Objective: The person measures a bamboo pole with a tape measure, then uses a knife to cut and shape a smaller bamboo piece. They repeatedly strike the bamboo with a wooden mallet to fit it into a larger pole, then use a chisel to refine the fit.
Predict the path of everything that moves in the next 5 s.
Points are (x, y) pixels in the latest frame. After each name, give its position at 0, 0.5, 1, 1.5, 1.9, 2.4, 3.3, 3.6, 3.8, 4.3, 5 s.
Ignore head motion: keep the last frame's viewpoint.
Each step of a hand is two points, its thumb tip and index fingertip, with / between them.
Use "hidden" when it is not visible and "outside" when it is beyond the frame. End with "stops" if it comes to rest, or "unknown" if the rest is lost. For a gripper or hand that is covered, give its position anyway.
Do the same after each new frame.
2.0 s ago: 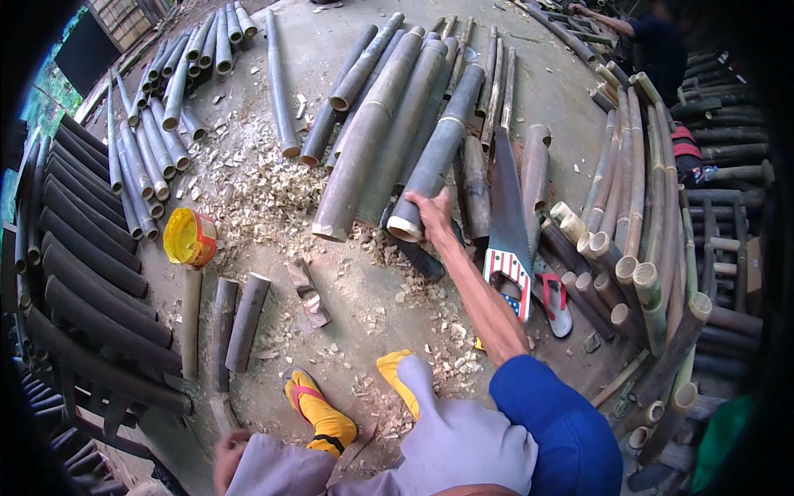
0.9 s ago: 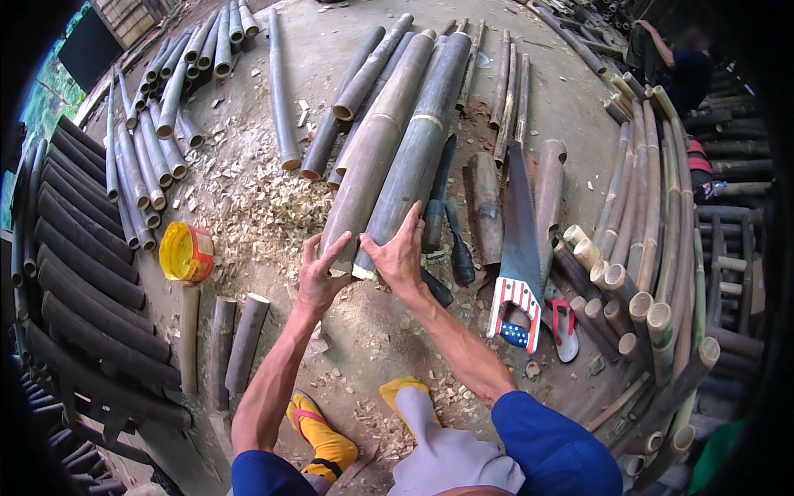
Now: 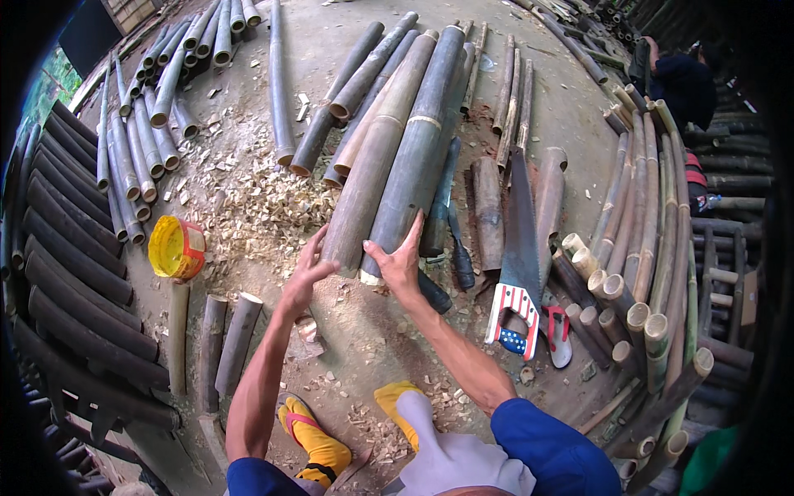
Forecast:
thick grey-brown bamboo pole: (378, 146) (367, 189) (306, 295) (331, 301) (315, 355) (295, 356) (282, 355) (322, 318) (335, 327) (329, 322) (325, 316)
dark blue-grey bamboo pole: (416, 149) (415, 179) (472, 193) (451, 188) stops
small wooden block: (306, 332) (306, 332) (306, 332) (306, 332) (305, 321) (305, 311) (299, 351) (296, 331) (310, 313) (318, 312) (318, 312)
left hand: (339, 267)/(325, 225) (373, 327)/(352, 299) (388, 415)/(354, 403) (409, 427)/(367, 410) (321, 369)/(315, 348) (306, 371)/(299, 352) (267, 360)/(252, 335) (294, 335)/(273, 311) (300, 327)/(285, 303) (306, 333)/(284, 311) (310, 371)/(292, 364)
right hand: (365, 243)/(422, 210) (389, 294)/(403, 267) (445, 263)/(482, 239) (334, 358)/(345, 318) (330, 407)/(326, 365) (320, 320)/(299, 314) (385, 404)/(368, 352) (378, 396)/(390, 348) (368, 386)/(377, 342) (355, 380)/(369, 337) (481, 375)/(482, 354)

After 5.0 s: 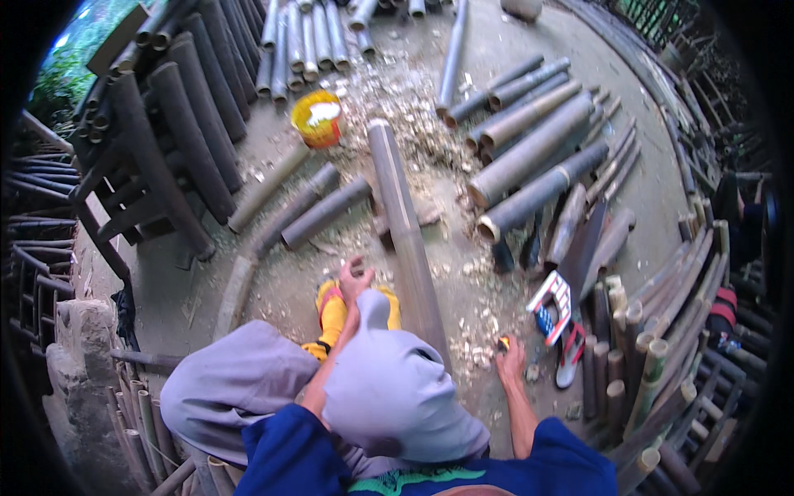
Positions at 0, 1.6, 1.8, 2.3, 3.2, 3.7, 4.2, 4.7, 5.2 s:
orange and black tape measure: (504, 343) (394, 184) (390, 170) (423, 276) (426, 308) (427, 310) (427, 309) (434, 309) (413, 299)
knife with black wrapped handle: (501, 254) (501, 254) (501, 254) (501, 256) (467, 300) (441, 278) (433, 271) (435, 266) (502, 278)
left hand: (370, 269)/(359, 255) (385, 167)/(400, 171) (386, 154)/(399, 158) (417, 253)/(433, 263) (421, 286)/(434, 297) (425, 287)/(438, 299) (426, 286)/(437, 299) (429, 288)/(443, 296) (405, 278)/(415, 283)
right hand: (497, 356)/(507, 337) (503, 268)/(517, 247) (501, 266)/(517, 248) (499, 263)/(517, 248) (468, 334)/(474, 318) (466, 304)/(459, 284) (462, 295)/(457, 282) (465, 288)/(462, 278) (491, 311)/(505, 298)

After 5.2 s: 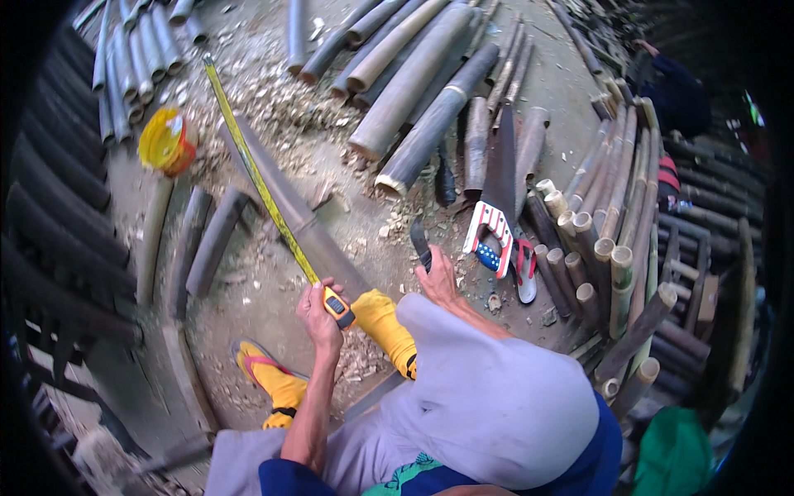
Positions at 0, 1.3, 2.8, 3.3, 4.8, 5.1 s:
dark blue-grey bamboo pole: (440, 118) (421, 139) (307, 201) (286, 219) (269, 240) (269, 241)
orange and black tape measure: (336, 306) (277, 295) (235, 323) (218, 333) (236, 312) (236, 312)
left hand: (318, 282)/(331, 280) (253, 273)/(266, 266) (239, 301)/(244, 307) (224, 309)/(230, 313) (238, 281)/(224, 268) (239, 282)/(224, 268)
right hand: (421, 266)/(430, 245) (424, 237)/(447, 196) (406, 144)/(414, 116) (395, 128)/(394, 120) (414, 122)/(410, 119) (412, 119)/(410, 119)

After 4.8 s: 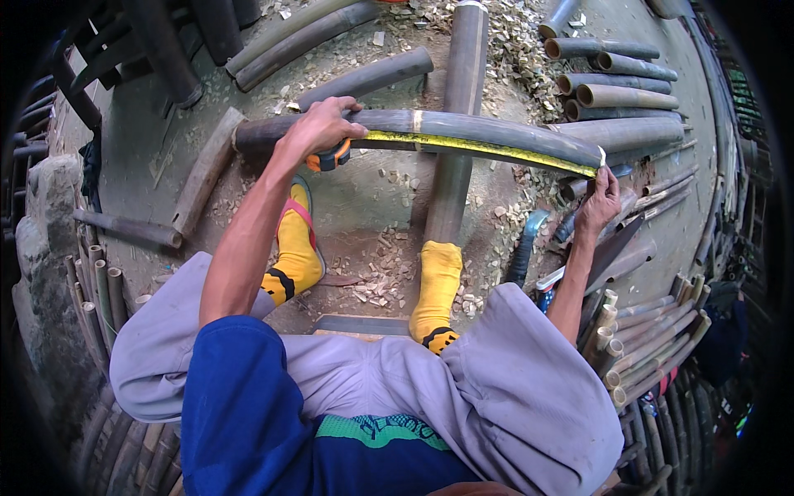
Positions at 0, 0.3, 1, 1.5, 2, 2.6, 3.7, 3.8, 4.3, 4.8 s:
dark blue-grey bamboo pole: (422, 128) (419, 128) (419, 129) (420, 128) (420, 129) (418, 129) (417, 128) (424, 128) (449, 134) (495, 137)
orange and black tape measure: (330, 155) (329, 155) (330, 154) (329, 156) (330, 156) (329, 157) (329, 158) (336, 165) (373, 188) (358, 201)
left hand: (363, 133)/(354, 110) (363, 134)/(355, 110) (365, 133)/(356, 110) (361, 133)/(355, 111) (362, 133)/(356, 110) (361, 133)/(355, 111) (361, 133)/(354, 109) (368, 144)/(363, 126) (367, 130)/(388, 146) (332, 140)/(363, 142)
right hand: (604, 170)/(601, 164) (605, 167)/(600, 163) (607, 169)/(602, 164) (607, 169)/(602, 164) (607, 170)/(603, 166) (607, 170)/(602, 165) (603, 167)/(598, 164) (604, 168)/(600, 165) (540, 172)/(543, 125) (577, 213)/(598, 186)

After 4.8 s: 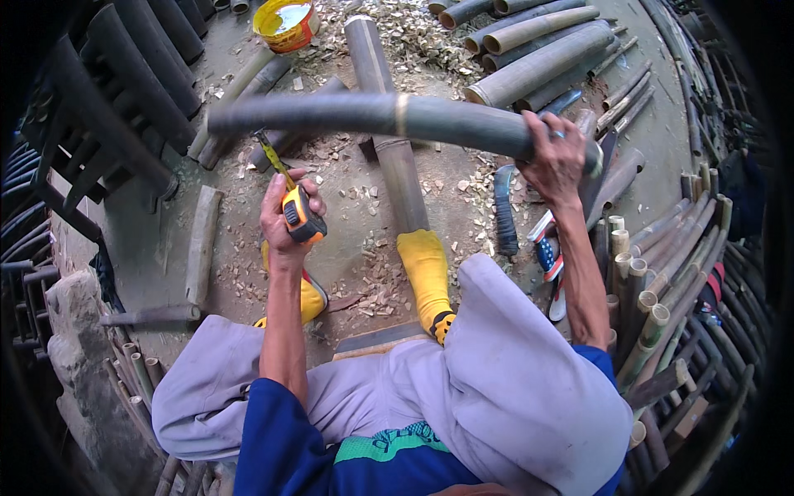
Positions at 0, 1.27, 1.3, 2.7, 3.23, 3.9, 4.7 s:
dark blue-grey bamboo pole: (409, 118) (568, 104) stops
orange and black tape measure: (301, 215) (332, 229) (331, 230) (328, 201) stops
short dark bamboo piece: (298, 128) (298, 128) (298, 128) (338, 126) (377, 119) (381, 139) (382, 147)
left hand: (275, 177)/(300, 170) (323, 202)/(321, 210) (323, 202)/(320, 210) (375, 185)/(358, 166) (372, 71)/(349, 57) (385, 124)/(339, 97) (377, 138)/(327, 113)
right hand: (526, 150)/(527, 113) (542, 106)/(555, 122) (541, 108)/(556, 124) (435, 194)/(438, 174) (403, 195)/(417, 152) (513, 220)/(520, 205) (554, 222)/(571, 214)

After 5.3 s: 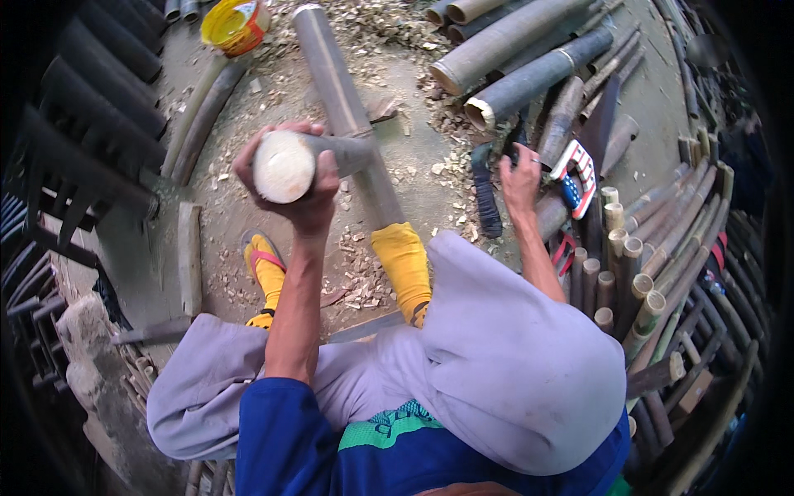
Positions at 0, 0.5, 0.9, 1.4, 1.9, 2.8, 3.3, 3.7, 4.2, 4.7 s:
dark blue-grey bamboo pole: (546, 73) (564, 59) stops
short dark bamboo piece: (316, 160) (317, 156) (314, 160) (312, 165) (307, 164) (309, 178) (315, 182) (313, 184) (312, 186) (304, 178)
long chisel with dark handle: hidden hidden (514, 85) (519, 89) (512, 113) (385, 110) (387, 112) (385, 83) (433, 128) (451, 156)
left hand: (323, 154)/(265, 134) (311, 156)/(253, 136) (302, 159)/(245, 142) (324, 159)/(259, 143) (314, 164)/(254, 147) (315, 192)/(263, 153) (327, 200)/(272, 158) (328, 204)/(272, 167) (332, 217)/(270, 174) (298, 179)/(251, 149)
right hand: (507, 159)/(520, 144) (512, 111)/(510, 96) (498, 143)/(505, 132) (500, 90)/(517, 104) (501, 153)/(491, 143) (380, 167)/(389, 147) (381, 169)/(390, 148) (440, 142)/(438, 114) (476, 129)/(483, 117) (500, 155)/(505, 142)

